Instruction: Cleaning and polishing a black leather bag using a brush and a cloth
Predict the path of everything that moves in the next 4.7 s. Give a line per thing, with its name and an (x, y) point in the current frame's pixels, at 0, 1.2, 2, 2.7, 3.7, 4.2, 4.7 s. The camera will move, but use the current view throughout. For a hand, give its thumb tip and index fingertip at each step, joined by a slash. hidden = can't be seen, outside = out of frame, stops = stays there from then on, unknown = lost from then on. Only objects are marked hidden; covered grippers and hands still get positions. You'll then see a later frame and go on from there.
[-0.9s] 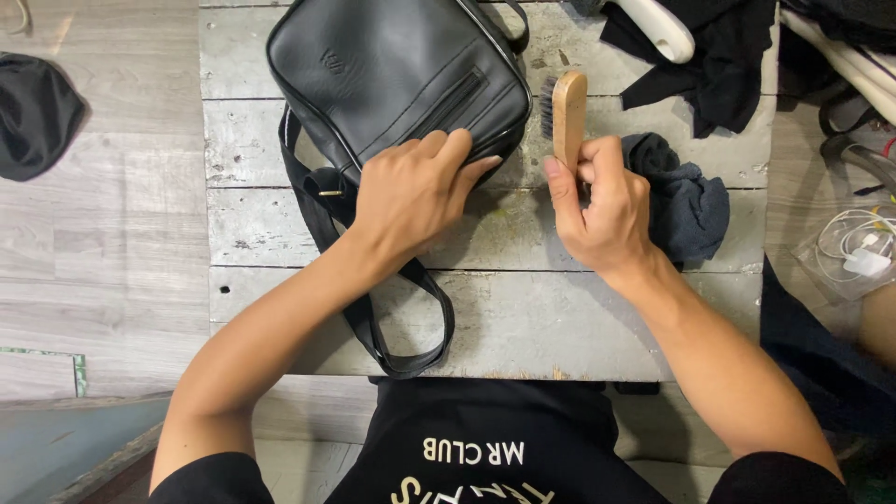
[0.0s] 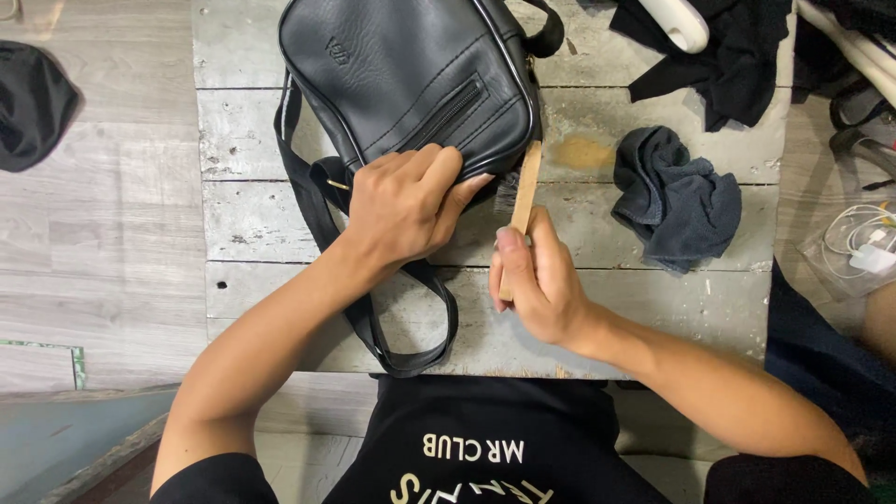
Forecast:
wooden brush: (522, 207) (559, 143) (505, 192) (525, 157) (493, 216) (510, 177) (483, 232)
left hand: (485, 180)/(450, 185) (509, 186)/(462, 175) (456, 174)/(442, 186) (457, 184)/(438, 196) (454, 180)/(434, 195) (455, 175)/(436, 191) (454, 184)/(435, 192)
right hand: (517, 227)/(497, 233) (561, 177)/(539, 192) (493, 226)/(502, 228) (510, 207)/(516, 209) (488, 231)/(500, 232) (494, 228)/(507, 224) (488, 256)/(494, 254)

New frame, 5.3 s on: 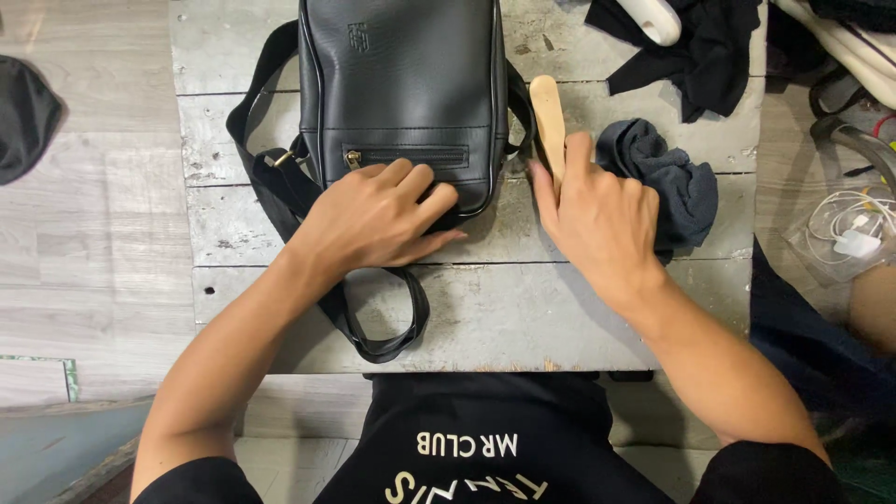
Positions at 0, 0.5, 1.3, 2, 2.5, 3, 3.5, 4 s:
black leather bag: (402, 98) (398, 93) (388, 86) (400, 94) (394, 80) (394, 84) (399, 97) (404, 108)
wooden brush: (552, 137) (553, 146) (553, 146) (553, 146) (553, 146) (553, 146) (582, 141) (578, 127)
dark blue-grey cloth: (669, 182) (620, 185) (464, 226) (501, 235) (505, 242) (636, 129) (683, 150) (683, 150)
left hand: (465, 228)/(436, 200) (423, 190)/(423, 192) (448, 191)/(445, 185) (441, 216)/(429, 209) (411, 194)/(396, 181) (469, 179)/(433, 182) unknown
right hand: (537, 171)/(575, 155) (632, 157)/(657, 144) (452, 236)/(481, 239) (501, 217)/(507, 208) (498, 231)/(509, 229) (587, 121)/(665, 84) (550, 163)/(584, 97) (561, 147)/(559, 123)

